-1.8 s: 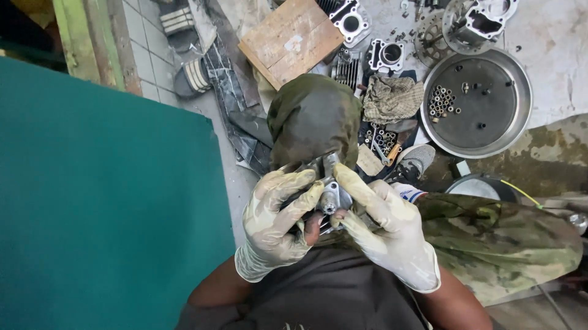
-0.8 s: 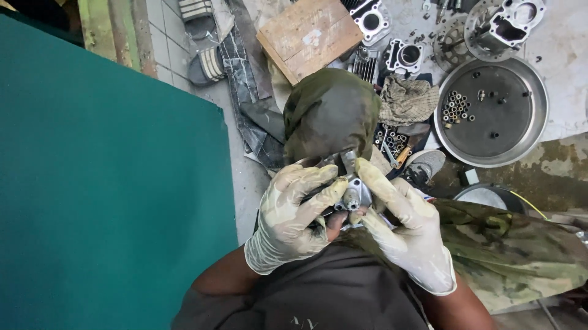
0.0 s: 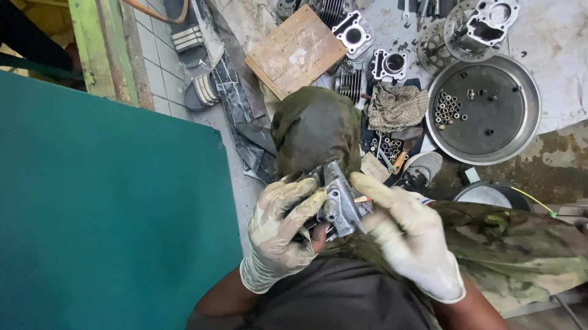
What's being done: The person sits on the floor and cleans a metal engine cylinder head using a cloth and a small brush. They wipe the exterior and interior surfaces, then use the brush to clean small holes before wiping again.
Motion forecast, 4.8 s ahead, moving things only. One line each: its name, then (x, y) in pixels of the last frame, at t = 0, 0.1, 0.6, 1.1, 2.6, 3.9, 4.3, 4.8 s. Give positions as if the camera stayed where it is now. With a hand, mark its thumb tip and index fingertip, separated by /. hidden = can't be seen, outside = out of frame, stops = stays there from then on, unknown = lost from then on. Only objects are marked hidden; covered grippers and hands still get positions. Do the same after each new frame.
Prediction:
metal engine cylinder head: (327, 204) (327, 202) (327, 196) (322, 199) (321, 198) (320, 198) (314, 201) (324, 198)
right hand: (366, 218)/(362, 183) (344, 224)/(349, 176) (387, 198)/(360, 187) (385, 186)/(370, 180) (342, 192)/(324, 176) (356, 204)/(325, 182) (418, 163)/(429, 113) (425, 223)/(430, 210)

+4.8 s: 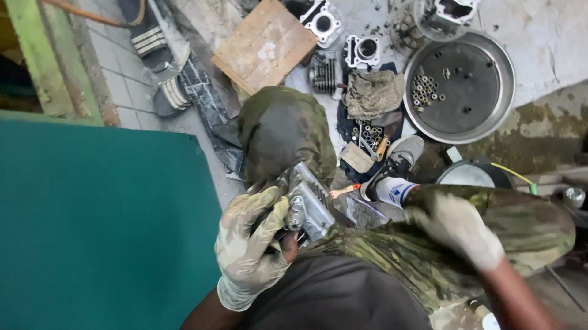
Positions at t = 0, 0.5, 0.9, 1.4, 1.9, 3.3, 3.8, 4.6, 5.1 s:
metal engine cylinder head: (294, 208) (286, 209) (288, 202) (296, 216) (295, 206) (295, 239) (303, 236) (281, 234) (284, 232)
beige checkered cloth: (374, 93) (374, 93) (374, 93) (369, 90) (365, 102) (272, 164) (285, 158) (283, 140) (283, 127)
left hand: (291, 231)/(283, 204) (276, 241)/(268, 215) (283, 234)/(278, 207) (289, 242)/(286, 213) (287, 227)/(284, 200) (288, 241)/(282, 224) (294, 237)/(288, 228) (280, 237)/(268, 218) (282, 238)/(269, 221)
right hand: (408, 211)/(413, 197) (374, 128)/(376, 106) (379, 117)/(379, 118) (370, 129)/(374, 96) (360, 91)/(373, 99) (303, 218)/(299, 209) (316, 218)/(299, 195) (309, 181)/(314, 174) (310, 147)/(313, 147)

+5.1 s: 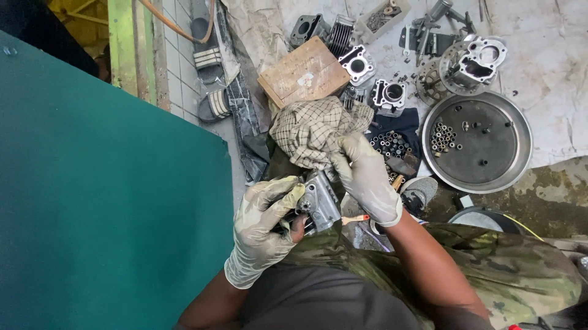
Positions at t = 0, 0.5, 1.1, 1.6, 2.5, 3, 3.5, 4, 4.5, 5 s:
right hand: (336, 153)/(338, 154) (336, 155)/(329, 147) (332, 147)/(331, 128) (309, 149)/(293, 139) (337, 123)/(335, 116) (341, 199)/(331, 186) (335, 196)/(317, 183) (326, 198)/(309, 180) (342, 198)/(313, 180) (337, 203)/(301, 178)

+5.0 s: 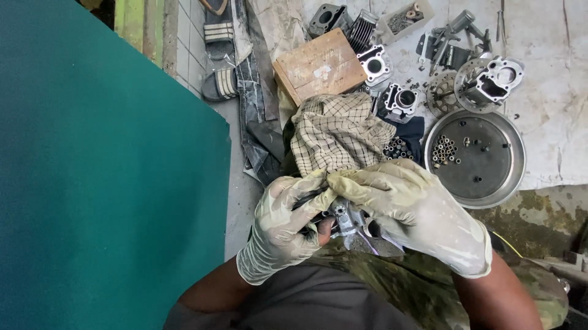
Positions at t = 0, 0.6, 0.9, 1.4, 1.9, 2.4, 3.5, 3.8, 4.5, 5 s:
right hand: (370, 210)/(336, 180) (354, 202)/(343, 177) (356, 203)/(342, 178) (362, 208)/(335, 182) (358, 205)/(342, 183) (361, 209)/(343, 182) (383, 196)/(347, 176) (365, 204)/(336, 186) (365, 208)/(340, 174) (359, 204)/(337, 183)

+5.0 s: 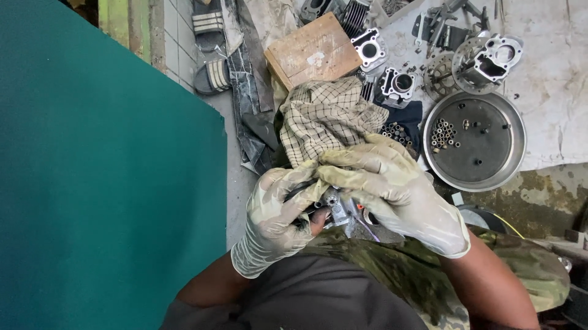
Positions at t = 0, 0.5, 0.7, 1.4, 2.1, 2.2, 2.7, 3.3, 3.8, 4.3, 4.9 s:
right hand: (349, 193)/(326, 172) (345, 196)/(339, 175) (352, 210)/(328, 167) (349, 195)/(327, 171) (356, 193)/(328, 166) (347, 198)/(329, 176) (349, 193)/(324, 156) (348, 198)/(332, 166) (345, 194)/(328, 175) (353, 192)/(324, 167) (351, 190)/(325, 164)

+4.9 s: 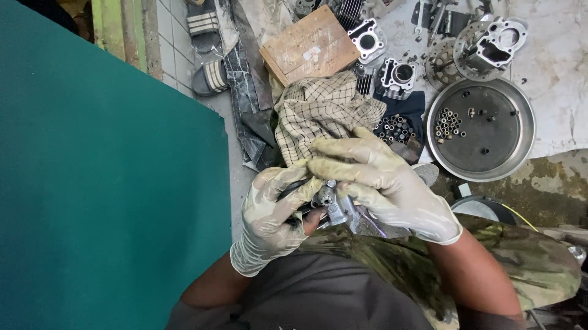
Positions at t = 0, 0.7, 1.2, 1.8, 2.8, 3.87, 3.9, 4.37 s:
right hand: (344, 189)/(317, 164) (342, 190)/(327, 171) (346, 191)/(318, 171) (347, 186)/(316, 161) (336, 191)/(327, 174) (337, 191)/(318, 169) (338, 192)/(319, 174) (343, 135)/(336, 113)

